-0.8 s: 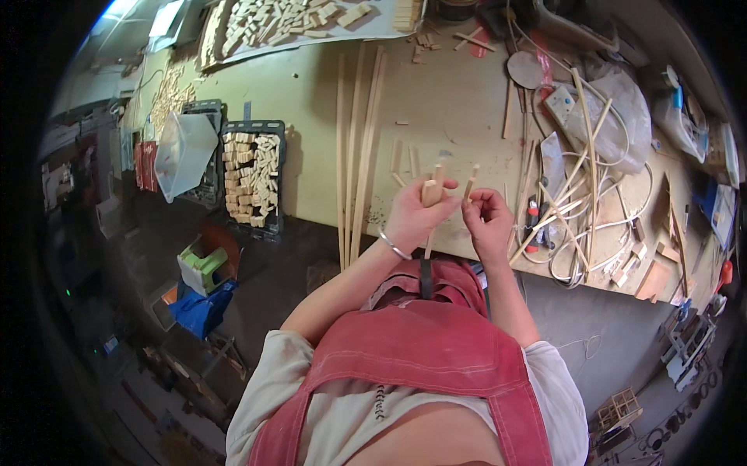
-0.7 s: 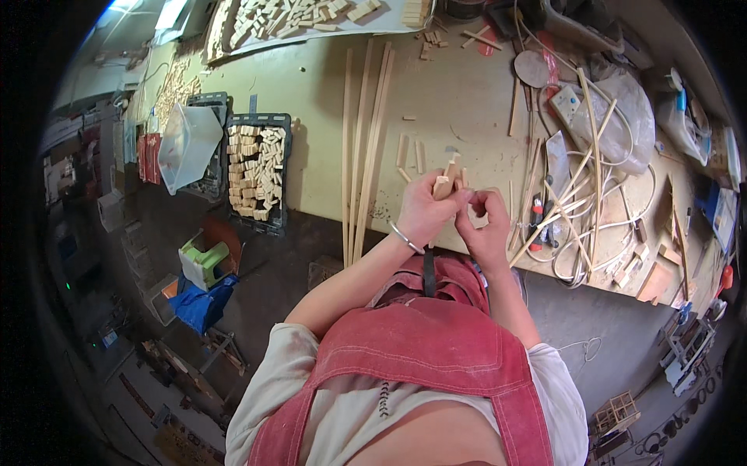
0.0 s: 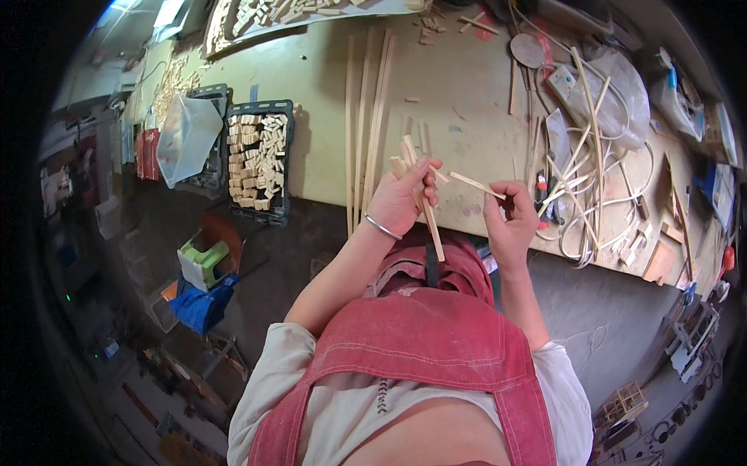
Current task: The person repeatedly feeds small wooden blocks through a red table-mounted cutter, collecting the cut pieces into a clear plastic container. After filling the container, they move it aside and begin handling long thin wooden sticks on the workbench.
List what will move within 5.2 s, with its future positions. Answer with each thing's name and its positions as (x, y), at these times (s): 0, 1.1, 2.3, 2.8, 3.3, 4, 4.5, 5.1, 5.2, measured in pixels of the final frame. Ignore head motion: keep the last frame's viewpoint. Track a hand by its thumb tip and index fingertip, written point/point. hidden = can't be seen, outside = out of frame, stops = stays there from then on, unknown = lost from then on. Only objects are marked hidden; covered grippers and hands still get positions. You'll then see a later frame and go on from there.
bundle of thin wooden sticks: (420, 192) (429, 217) (426, 180) (426, 173) (417, 176) (411, 184) (411, 194) (405, 203) (403, 198)
short notched wooden stick: hidden hidden hidden hidden hidden (527, 65) (518, 87) (485, 152) (477, 164)
left hand: (420, 159)/(435, 164) (441, 193)/(446, 189) (431, 164)/(437, 163) (432, 158)/(438, 158) (424, 162)/(429, 161) (416, 168)/(421, 166) (415, 175)/(420, 175) (413, 183)/(416, 181) (414, 178)/(415, 180)
right hand: (487, 196)/(491, 189) (451, 209)/(455, 185) (483, 127)/(494, 107) (501, 38)/(515, 26) (483, 48)/(490, 28) (524, 84)/(534, 68) (531, 104)/(535, 95) (498, 155)/(497, 151) (495, 163)/(494, 157)

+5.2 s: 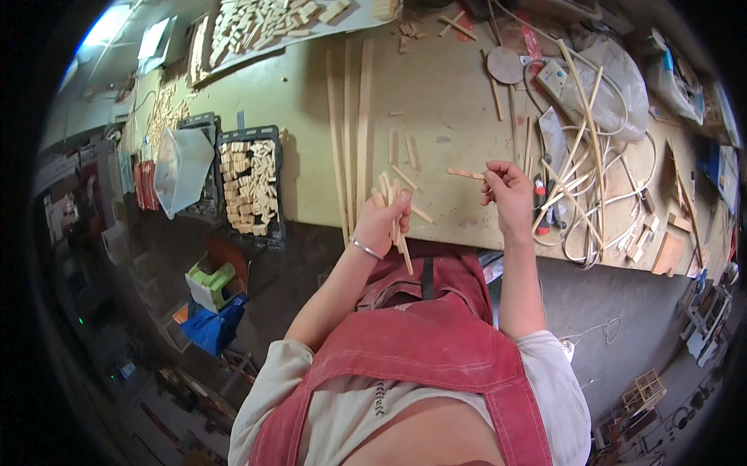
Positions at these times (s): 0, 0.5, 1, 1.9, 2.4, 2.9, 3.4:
bundle of thin wooden sticks: (394, 217) (398, 260) (392, 278) (388, 265) (381, 223) (360, 216) (363, 225)
short notched wooden stick: (469, 175) (428, 259) (418, 268) (422, 253) hidden hidden hidden
left hand: (404, 195)/(406, 197) (424, 255)/(427, 247) (413, 268)/(415, 257) (413, 262)/(408, 251) (391, 203)/(389, 200) (353, 192)/(362, 192) (352, 202)/(360, 200)
right hand: (488, 172)/(486, 166) (441, 237)/(439, 222) (416, 260)/(419, 235) (422, 270)/(420, 251) (392, 240)/(388, 214) (430, 76)/(431, 69) (400, 28)/(398, 18)

